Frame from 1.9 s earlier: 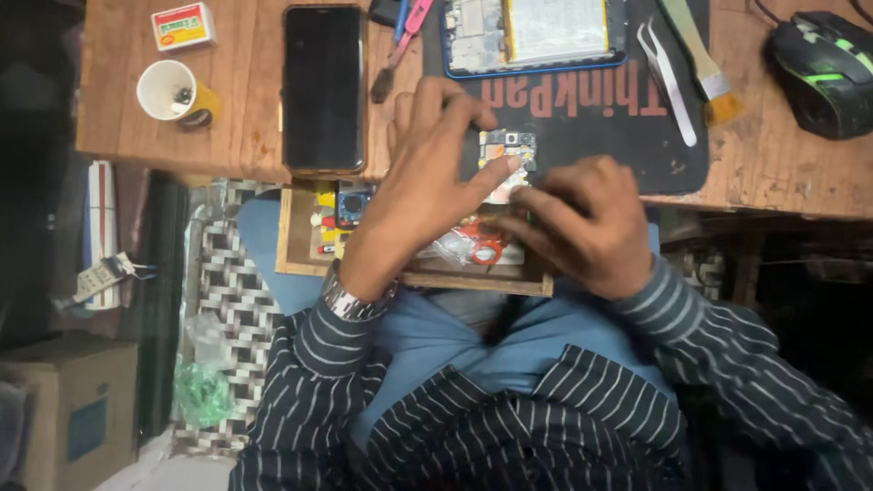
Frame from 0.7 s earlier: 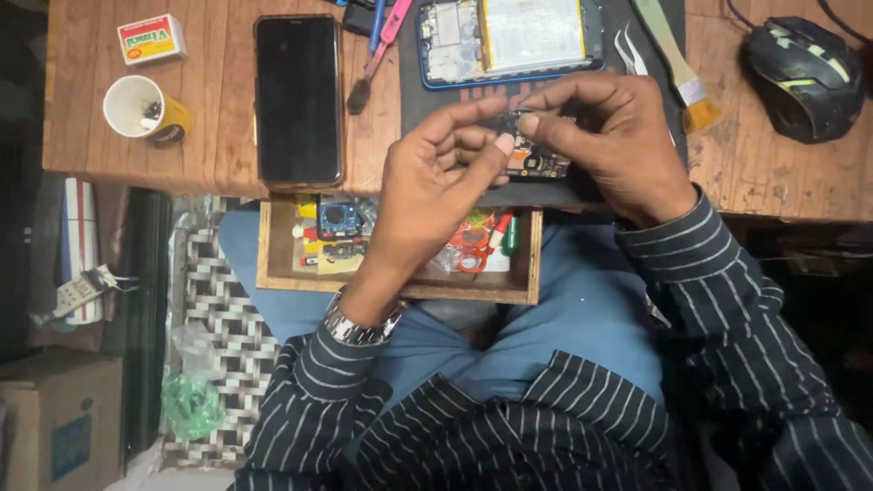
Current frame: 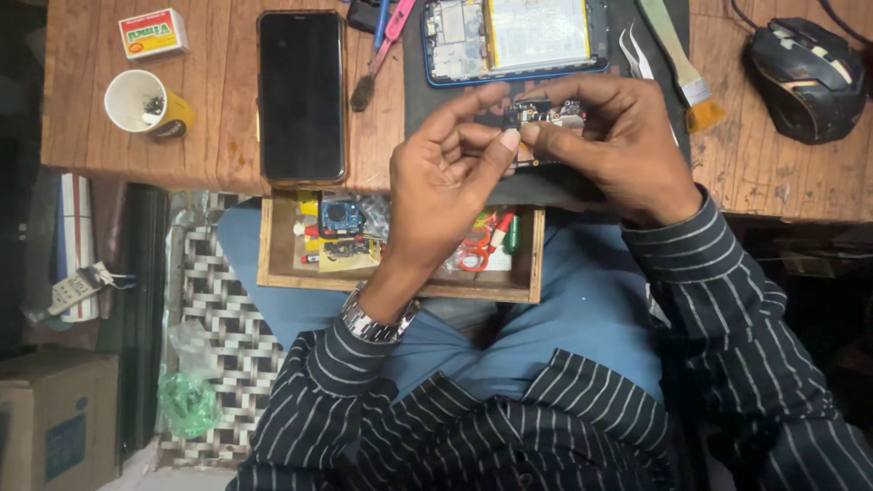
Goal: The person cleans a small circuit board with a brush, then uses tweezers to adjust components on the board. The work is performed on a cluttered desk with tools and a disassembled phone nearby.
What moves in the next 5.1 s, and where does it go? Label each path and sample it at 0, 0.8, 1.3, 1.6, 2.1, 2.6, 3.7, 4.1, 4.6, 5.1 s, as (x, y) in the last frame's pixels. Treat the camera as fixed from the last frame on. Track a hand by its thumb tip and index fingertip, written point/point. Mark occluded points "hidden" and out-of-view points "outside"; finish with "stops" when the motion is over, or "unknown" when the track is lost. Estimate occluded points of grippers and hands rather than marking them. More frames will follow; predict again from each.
small phone circuit board: (543, 131) (506, 141) (520, 148) (520, 138) (516, 128) (496, 139) (507, 139) (517, 111) (506, 69) outside
left hand: (509, 144)/(497, 87) (471, 155)/(456, 96) (486, 157)/(468, 94) (484, 149)/(464, 83) (476, 142)/(455, 76) (454, 149)/(434, 86) (459, 157)/(453, 81) (454, 129)/(447, 45) (438, 93)/(441, 10) (420, 11)/outside
right hand: (534, 134)/(524, 101) (497, 150)/(488, 111) (507, 133)/(498, 123) (511, 135)/(502, 109) (507, 129)/(498, 98) (488, 138)/(477, 105) (501, 132)/(489, 72) (510, 95)/(496, 42) (484, 135)/outside (486, 83)/outside

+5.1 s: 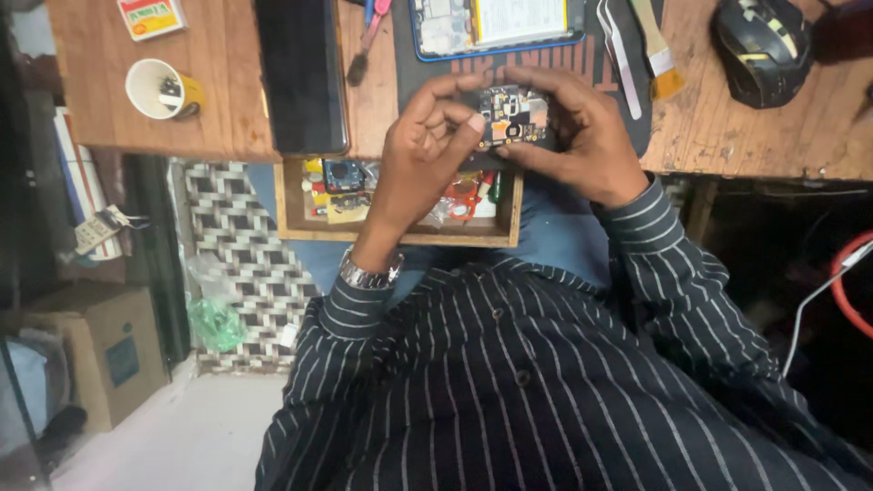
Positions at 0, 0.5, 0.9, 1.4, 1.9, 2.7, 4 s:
small phone circuit board: (514, 116) (512, 98) (513, 94) (513, 95) (516, 98) (504, 110) (508, 140)
left hand: (478, 127)/(477, 82) (477, 95)/(478, 65) (472, 87)/(477, 57) (476, 114)/(460, 58) (466, 116)/(453, 68) (475, 141)/(453, 96) (468, 155)/(464, 142)
right hand: (506, 153)/(511, 71) (507, 135)/(509, 51) (512, 131)/(514, 58) (517, 130)/(518, 69) (514, 129)/(522, 75) (537, 148)/(533, 101) (544, 153)/(552, 147)

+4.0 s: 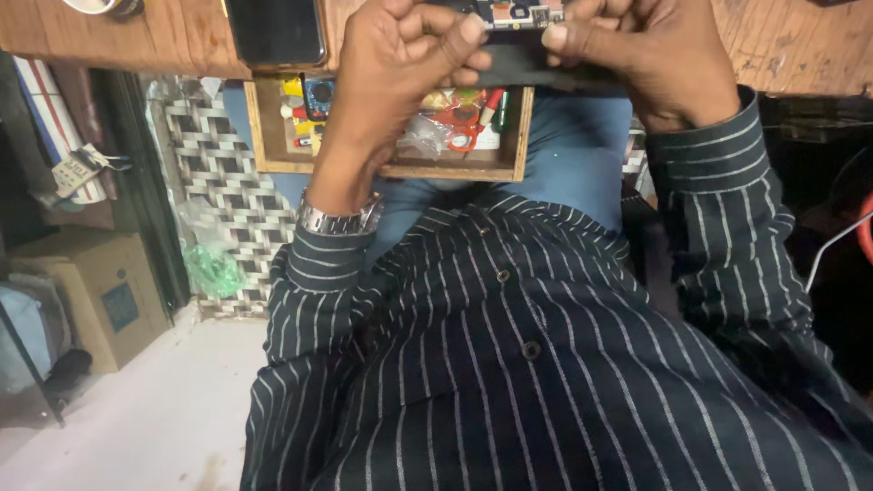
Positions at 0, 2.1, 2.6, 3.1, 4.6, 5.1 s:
small phone circuit board: (520, 12) (510, 38) (508, 33) (507, 36) (499, 34) (495, 36)
green-handled paintbrush: hidden hidden (553, 4) hidden (545, 49) (518, 43)
left hand: (472, 31)/(468, 18) (510, 64)/(489, 0) (513, 66)/outside (508, 66)/(495, 0) (477, 75)/outside (470, 74)/(477, 4)
right hand: (561, 30)/(571, 22) (589, 11)/(581, 4) (615, 19)/outside (610, 11)/outside (563, 47)/(541, 46) (554, 49)/(534, 44)

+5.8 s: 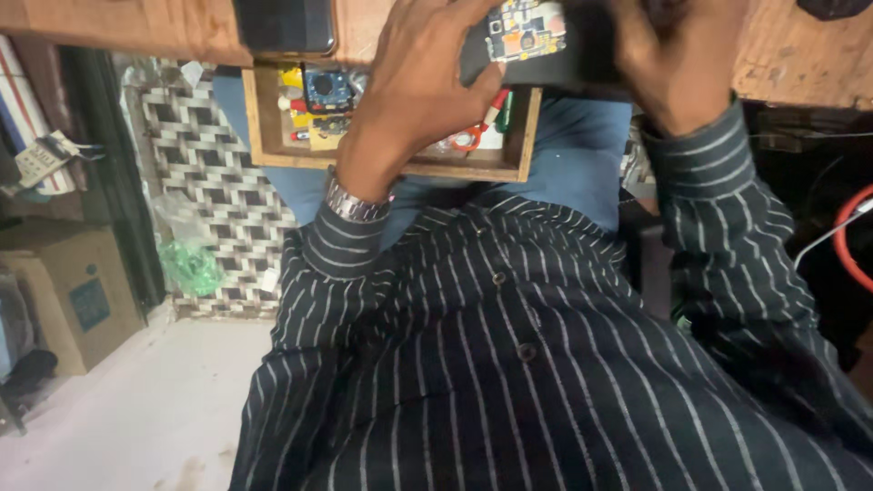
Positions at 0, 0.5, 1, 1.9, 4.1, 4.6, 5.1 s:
green-handled paintbrush: (561, 16) outside outside hidden hidden hidden hidden
left hand: (493, 63)/outside (497, 63)/outside (495, 63)/outside (497, 65)/outside (491, 66)/(481, 3) (486, 70)/(470, 4) (486, 69)/(463, 11)
right hand: (606, 5)/outside (617, 2)/outside (617, 0)/outside outside unknown

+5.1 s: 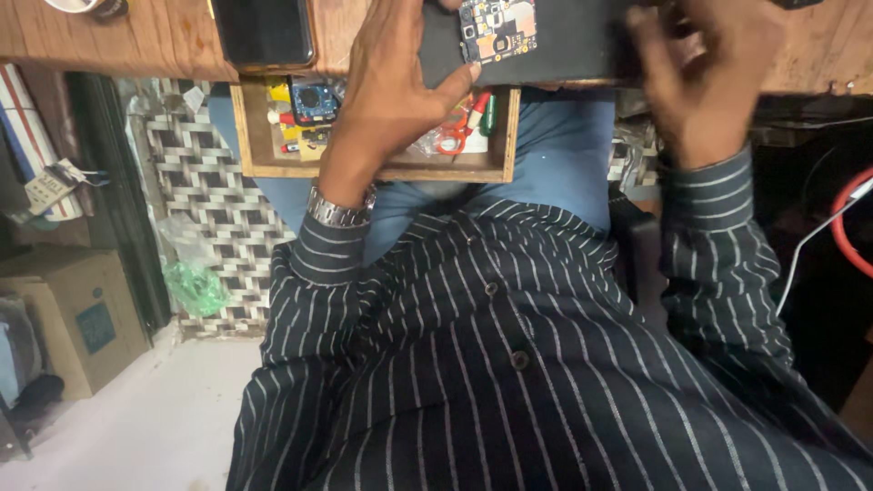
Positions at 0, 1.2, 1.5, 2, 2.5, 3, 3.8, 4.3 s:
small phone circuit board: (498, 29) (509, 20) (513, 18) (498, 23) (503, 23) (506, 20) (508, 28) (508, 29)
left hand: (466, 70)/(438, 12) (489, 42)/(461, 22) (476, 21)/(460, 27) outside/(431, 1) outside (482, 59)/(451, 7) (461, 53)/(439, 11) unknown
right hand: (643, 25)/(650, 1) (564, 32)/(576, 4) (488, 68)/(492, 43) (554, 42)/outside (544, 47)/(577, 13) (552, 49)/(582, 13) (552, 52)/(592, 35) (551, 48)/(567, 2)

